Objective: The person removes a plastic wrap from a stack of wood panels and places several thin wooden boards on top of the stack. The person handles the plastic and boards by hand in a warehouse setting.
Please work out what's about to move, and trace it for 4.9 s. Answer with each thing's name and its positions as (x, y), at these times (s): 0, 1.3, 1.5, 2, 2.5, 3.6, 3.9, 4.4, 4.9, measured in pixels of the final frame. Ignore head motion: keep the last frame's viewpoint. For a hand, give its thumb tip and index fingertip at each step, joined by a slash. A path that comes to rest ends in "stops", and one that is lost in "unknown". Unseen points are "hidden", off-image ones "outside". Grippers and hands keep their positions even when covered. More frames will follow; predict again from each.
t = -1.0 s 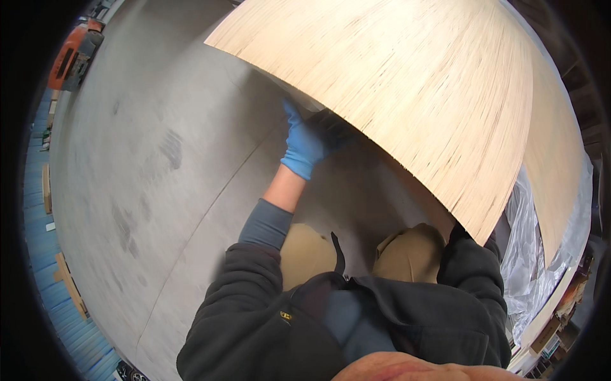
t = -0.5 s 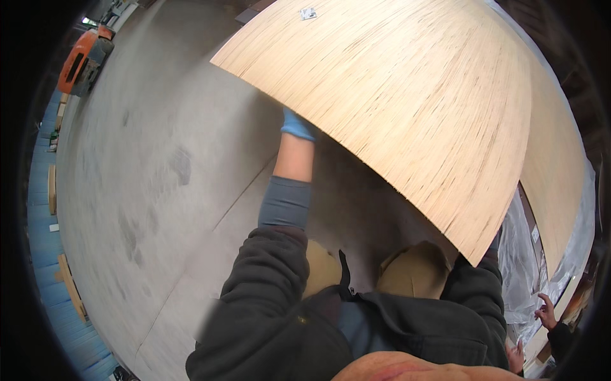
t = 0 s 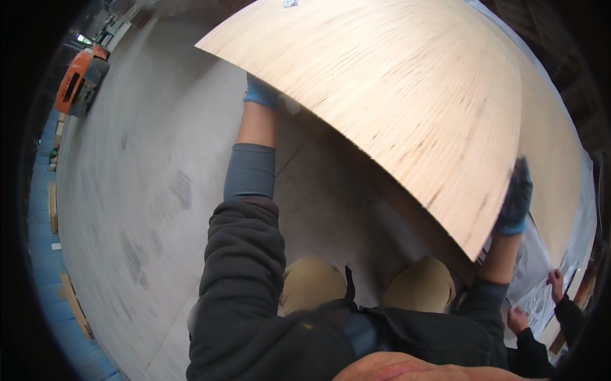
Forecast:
large thin plywood board: (391, 93) (383, 87) (387, 81) (427, 80) (448, 51) stops
left hand: (248, 51)/(266, 42) (261, 59)/(258, 69) (250, 61)/(252, 67) (224, 63)/(213, 63) (282, 257)/(267, 243) outside outside outside outside
right hand: (520, 167)/(504, 153) (476, 135)/(479, 145) (488, 139)/(500, 139) (455, 174)/(472, 157) (457, 336)/(471, 319) outside outside outside outside

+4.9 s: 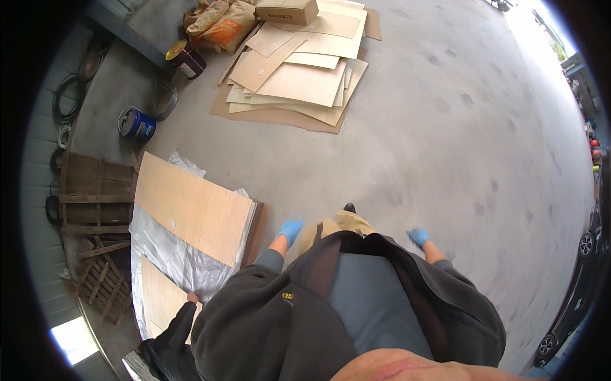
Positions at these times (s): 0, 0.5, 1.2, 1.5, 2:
wide pale plywood sheet: (331, 43) (331, 43) (331, 43) (331, 49) (334, 21)
left hand: (303, 220)/(301, 222) (308, 144)/(305, 151) (352, 116)/(339, 125) (351, 106)/(338, 113) (343, 99)/(334, 109)
right hand: (405, 235)/(408, 234) (381, 102)/(384, 106) (359, 64)/(365, 67) (353, 59)/(357, 65) (363, 36)/(365, 39)

